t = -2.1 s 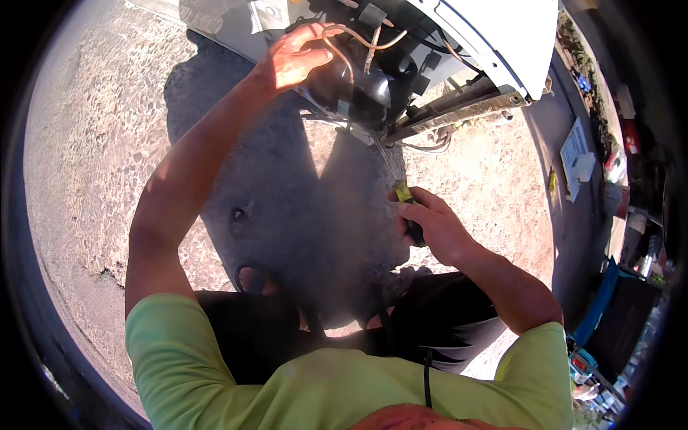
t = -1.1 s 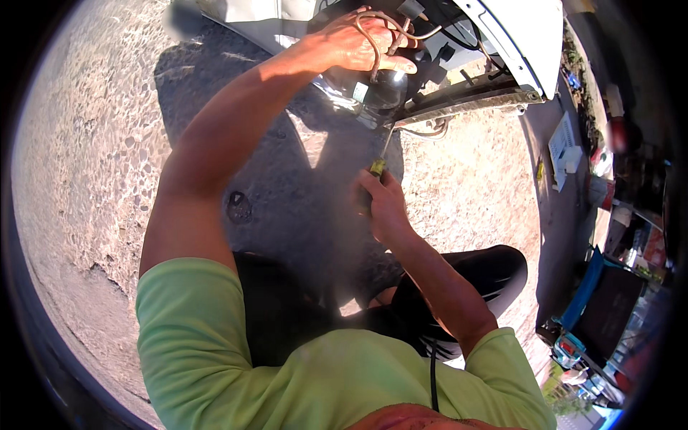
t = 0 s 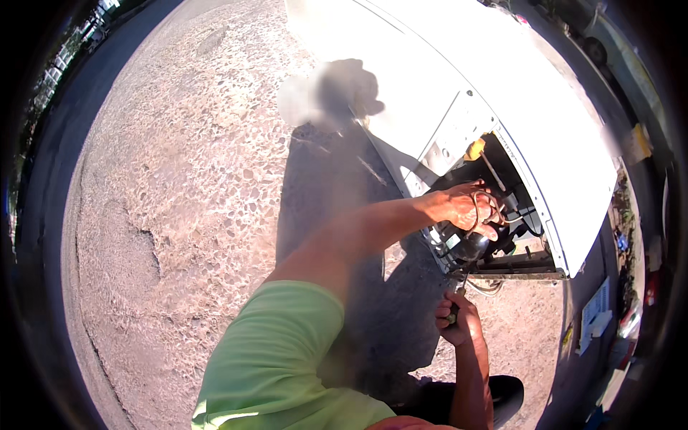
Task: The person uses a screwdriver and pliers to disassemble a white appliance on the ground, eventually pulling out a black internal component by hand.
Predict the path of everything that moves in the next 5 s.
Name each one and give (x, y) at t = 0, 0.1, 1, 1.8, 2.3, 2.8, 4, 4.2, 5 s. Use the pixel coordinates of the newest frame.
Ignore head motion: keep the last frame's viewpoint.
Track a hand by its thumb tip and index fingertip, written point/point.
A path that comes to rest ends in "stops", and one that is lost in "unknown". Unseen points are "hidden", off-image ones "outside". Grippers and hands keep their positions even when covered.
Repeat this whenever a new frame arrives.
yellow and black screwdriver: (460, 293) (467, 298) (461, 295) (459, 298) (466, 307) (459, 303) (452, 299) (452, 299) (425, 317)
black compressor with copper tubes: (469, 234) (468, 232) (458, 222) (465, 229) (467, 228) (466, 229) (460, 228) (460, 227) (457, 221)
left hand: (495, 244)/(499, 222) (491, 242)/(496, 222) (486, 233)/(492, 210) (492, 234)/(502, 214) (492, 232)/(505, 212) (489, 229)/(504, 210) (483, 228)/(491, 212) (483, 229)/(491, 212) (466, 221)/(479, 194)
right hand: (453, 290)/(451, 294) (463, 298)/(459, 298) (449, 297)/(444, 297) (441, 295)/(439, 299) (454, 318)/(450, 313) (443, 311)/(441, 305) (438, 305)/(435, 301) (438, 304)/(435, 300) (415, 325)/(415, 321)

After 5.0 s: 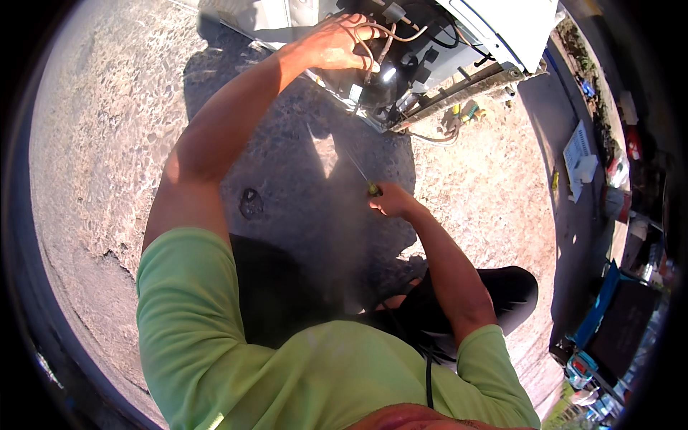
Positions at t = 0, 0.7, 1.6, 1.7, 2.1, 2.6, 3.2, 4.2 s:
left hand: (374, 65)/(380, 33) (335, 52)/(334, 34) (366, 25)/(373, 21) (365, 22)/(371, 16) outside outside (320, 30)/(323, 29) (331, 46)/(347, 61)
right hand: (371, 203)/(370, 199) (359, 147)/(364, 131) (418, 39)/(426, 26) (424, 36)/(425, 26) (400, 41)/(391, 31) (411, 56)/(402, 41) (383, 82)/(394, 63) (374, 97)/(399, 79)

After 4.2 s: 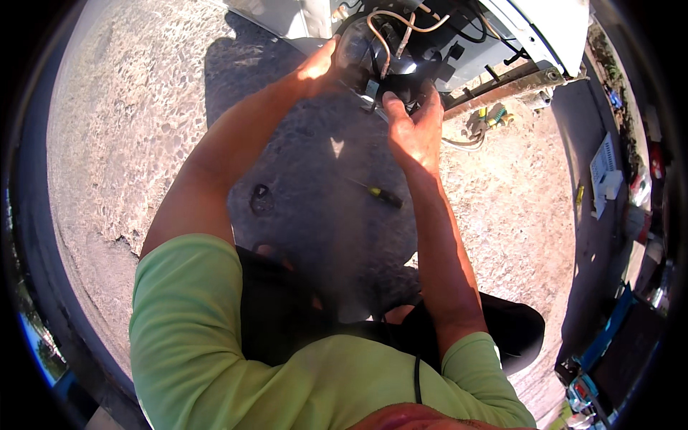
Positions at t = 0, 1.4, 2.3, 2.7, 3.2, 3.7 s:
black compressor with copper tubes: (382, 59) (383, 65) (372, 80) (371, 76) (372, 72) (367, 85)
left hand: (347, 39)/(365, 55) (353, 36)/(375, 35) (326, 54)/(351, 56) (327, 51)/(354, 52) (327, 47)/(352, 51) (322, 55)/(350, 60)
right hand: (390, 95)/(419, 76) (406, 86)/(403, 97) (398, 93)/(389, 102) (393, 89)/(395, 109) (390, 95)/(395, 117) (393, 103)/(384, 113)

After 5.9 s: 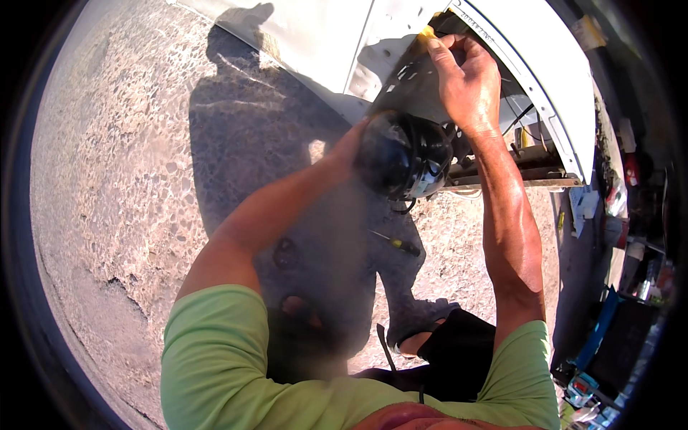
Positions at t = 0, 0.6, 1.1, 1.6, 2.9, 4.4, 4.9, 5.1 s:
black compressor with copper tubes: (404, 155) (407, 156) (401, 159) (398, 157) (399, 159) (387, 148) (397, 151) (393, 148)
left hand: (373, 116)/(397, 121) (367, 115)/(393, 126) (364, 116)/(386, 125) (361, 118)/(383, 128) (357, 115)/(377, 123) (349, 111)/(371, 118) (362, 108)/(378, 116) (368, 109)/(383, 117)
right hand: (433, 44)/(440, 50) (434, 201)/(442, 186) (426, 193)/(425, 181) (434, 184)/(427, 185) (410, 206)/(418, 195) (401, 197)/(394, 193) (412, 195)/(406, 193) (413, 194)/(410, 191)

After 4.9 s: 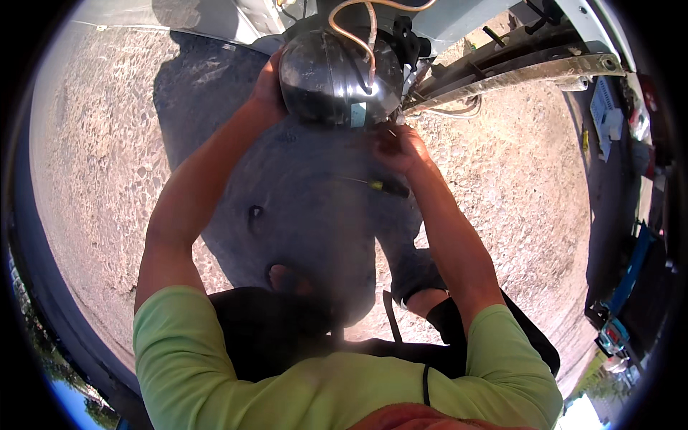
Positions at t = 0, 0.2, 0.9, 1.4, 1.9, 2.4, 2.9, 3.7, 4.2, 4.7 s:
left hand: (284, 45)/(313, 46) (289, 43)/(316, 45) (288, 46)/(320, 48) (290, 57)/(316, 57) (292, 78)/(302, 82) (286, 77)/(297, 84) (290, 80)/(299, 81) (363, 160)/(363, 146) (393, 140)/(388, 127) (387, 136)/(385, 129)
right hand: (391, 125)/(381, 124) (394, 123)/(390, 121) (399, 131)/(393, 129) (387, 141)/(383, 142) (390, 142)/(393, 140) (383, 145)/(386, 139) (380, 142)/(373, 137) (366, 136)/(365, 127) (411, 116)/(405, 110) (389, 127)/(387, 128)

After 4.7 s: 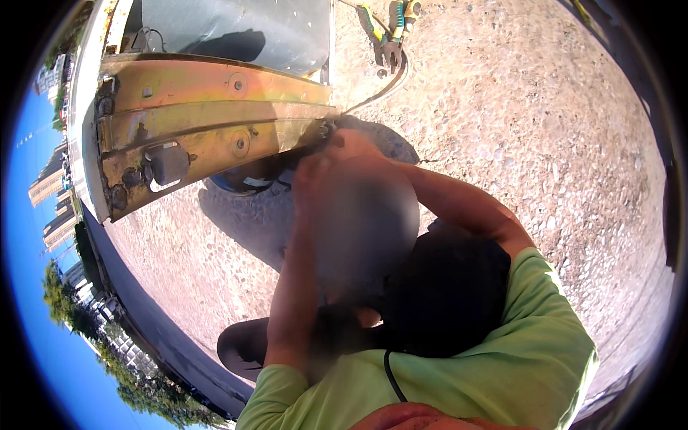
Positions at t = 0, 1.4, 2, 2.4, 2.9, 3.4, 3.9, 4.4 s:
gray stone: hidden hidden (362, 145) (380, 133) (388, 132) (406, 138) (406, 138) (400, 133)
left hand: (325, 161)/(326, 152) (319, 142)/(323, 143) (323, 154)/(314, 140) (335, 150)/(327, 137) (347, 145)/(349, 140) (333, 151)/(339, 141) (333, 148)/(341, 136) (300, 175)/(309, 161)
right hand: (331, 147)/(338, 144) (335, 143)/(327, 123) (369, 137)/(361, 126) (388, 133)/(381, 115) (393, 136)/(387, 116) (399, 137)/(402, 115) (400, 138)/(403, 115) (405, 136)/(406, 113)

